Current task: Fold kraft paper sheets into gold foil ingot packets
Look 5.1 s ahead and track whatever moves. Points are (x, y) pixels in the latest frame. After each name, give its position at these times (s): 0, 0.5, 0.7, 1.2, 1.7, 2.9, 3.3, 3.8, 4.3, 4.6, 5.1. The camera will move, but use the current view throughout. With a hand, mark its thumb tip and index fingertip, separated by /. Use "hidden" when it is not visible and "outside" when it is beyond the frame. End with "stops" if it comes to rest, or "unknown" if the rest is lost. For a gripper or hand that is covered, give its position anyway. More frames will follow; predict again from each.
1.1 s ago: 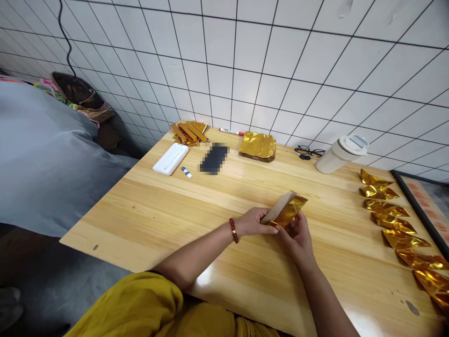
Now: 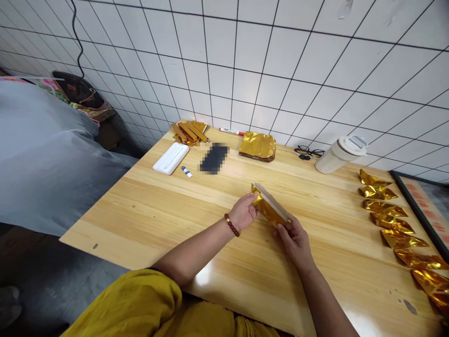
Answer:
gold foil kraft paper sheet: (270, 206) (269, 206) (269, 207) (279, 209) (267, 215) (276, 212) (284, 205) (275, 213) (277, 207) stops
left hand: (260, 193)/(263, 194) (265, 198)/(267, 197) (268, 202)/(271, 201) (270, 204)/(270, 198) (269, 203)/(270, 199) (271, 208)/(270, 199) (268, 208)/(265, 194) (273, 217)/(270, 202) (271, 210)/(270, 197) (271, 206)/(272, 199) (264, 199)/(267, 196)
right hand: (276, 227)/(280, 212) (274, 229)/(271, 225) (275, 228)/(278, 222) (294, 222)/(296, 208) (272, 233)/(273, 227) (288, 220)/(287, 217) (294, 222)/(302, 214) (285, 229)/(289, 217) (296, 219)/(301, 210) (292, 222)/(298, 212) (291, 220)/(291, 217)

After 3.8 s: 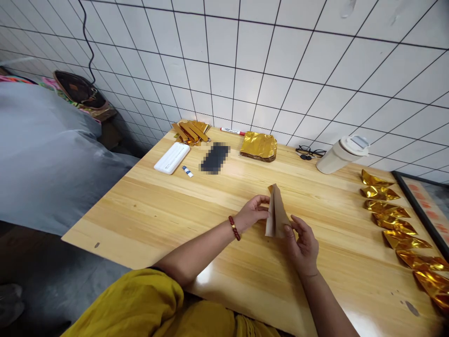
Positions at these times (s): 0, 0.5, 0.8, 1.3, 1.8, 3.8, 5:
left hand: (274, 216)/(271, 202) (272, 210)/(271, 197) (272, 206)/(273, 199) (265, 199)/(268, 196) (267, 202)/(266, 205) (268, 199)/(262, 209) (270, 224)/(265, 199)
right hand: (286, 229)/(290, 217) (297, 219)/(302, 210) (293, 222)/(299, 212) (292, 220)/(292, 217) (295, 222)/(295, 216) (301, 219)/(313, 206) (263, 214)/(273, 199)

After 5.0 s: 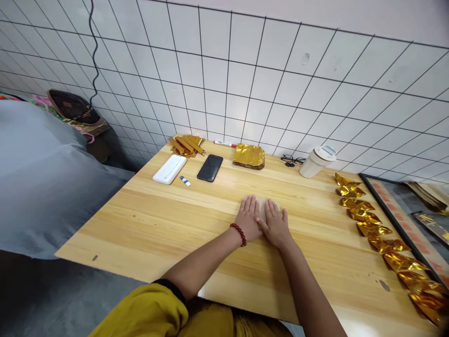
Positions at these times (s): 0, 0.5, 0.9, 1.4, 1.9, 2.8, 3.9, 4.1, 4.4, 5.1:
gold foil kraft paper sheet: (262, 209) (258, 225) (256, 223) (257, 225) (259, 225) (256, 224) (262, 202) (264, 203) (263, 202) (259, 203)
left hand: (264, 225)/(258, 203) (261, 245)/(253, 213) (257, 247)/(250, 214) (253, 254)/(249, 216) (248, 249)/(250, 217) (252, 254)/(248, 214) (254, 231)/(251, 196) (255, 222)/(253, 196) (254, 220)/(252, 196) unknown
right hand: (257, 217)/(265, 203) (256, 240)/(266, 219) (255, 241)/(268, 218) (258, 247)/(272, 222) (229, 245)/(245, 217) (253, 243)/(270, 219) (244, 207)/(250, 191) (243, 207)/(249, 192) (244, 207)/(250, 192) (261, 210)/(270, 196)

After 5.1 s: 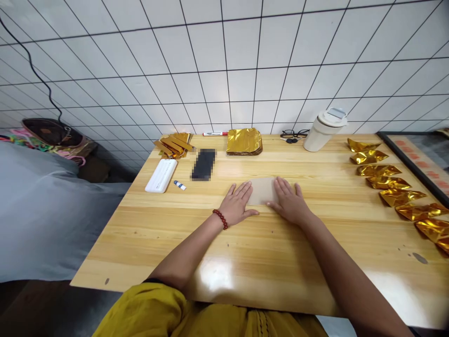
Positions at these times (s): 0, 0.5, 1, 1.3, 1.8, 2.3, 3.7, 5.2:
gold foil kraft paper sheet: (263, 191) (264, 192) (264, 192) (263, 218) (265, 227) stops
right hand: (266, 200)/(274, 181) (273, 201)/(279, 182) (274, 201)/(278, 184) (272, 234)/(276, 209) (273, 253)/(290, 216) (281, 252)/(301, 214) (293, 254)/(308, 224) (296, 242)/(308, 215)

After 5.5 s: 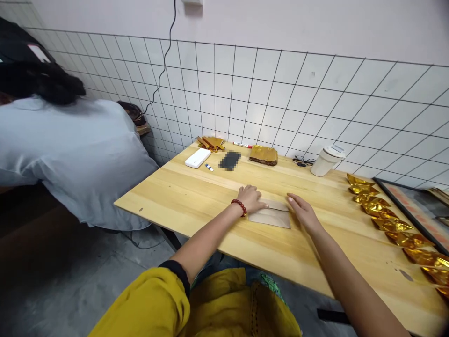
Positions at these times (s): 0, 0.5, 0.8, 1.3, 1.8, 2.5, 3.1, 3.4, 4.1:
gold foil kraft paper sheet: (270, 214) (266, 212) (268, 212) (273, 199) (273, 196) (271, 178) (269, 178) stops
left hand: (269, 206)/(260, 202) (264, 205)/(261, 202) (267, 202)/(261, 199) (264, 193)/(260, 187) (269, 189)/(265, 186) (266, 173)/(264, 172) (260, 169)/(257, 171) (258, 168)/(256, 169) (263, 173)/(259, 172)
right hand: (289, 200)/(286, 196) (280, 205)/(277, 201) (279, 208)/(276, 203) (287, 200)/(287, 195) (284, 198)/(284, 194) (293, 171)/(286, 173) (281, 178)/(282, 180) stops

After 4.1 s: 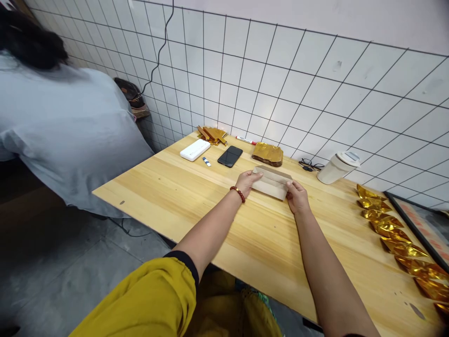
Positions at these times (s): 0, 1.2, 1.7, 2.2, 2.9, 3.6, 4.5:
gold foil kraft paper sheet: (271, 183) (271, 178) (270, 180) (271, 176) (273, 186) (277, 189) (262, 170)
left hand: (266, 174)/(262, 173) (262, 170)/(258, 171) (260, 170)/(256, 171) (261, 169)/(257, 170) (263, 172)/(257, 172) (271, 182)/(264, 182) (264, 174)/(258, 168)
right hand: (286, 183)/(285, 181) (360, 326)/(342, 228) unknown

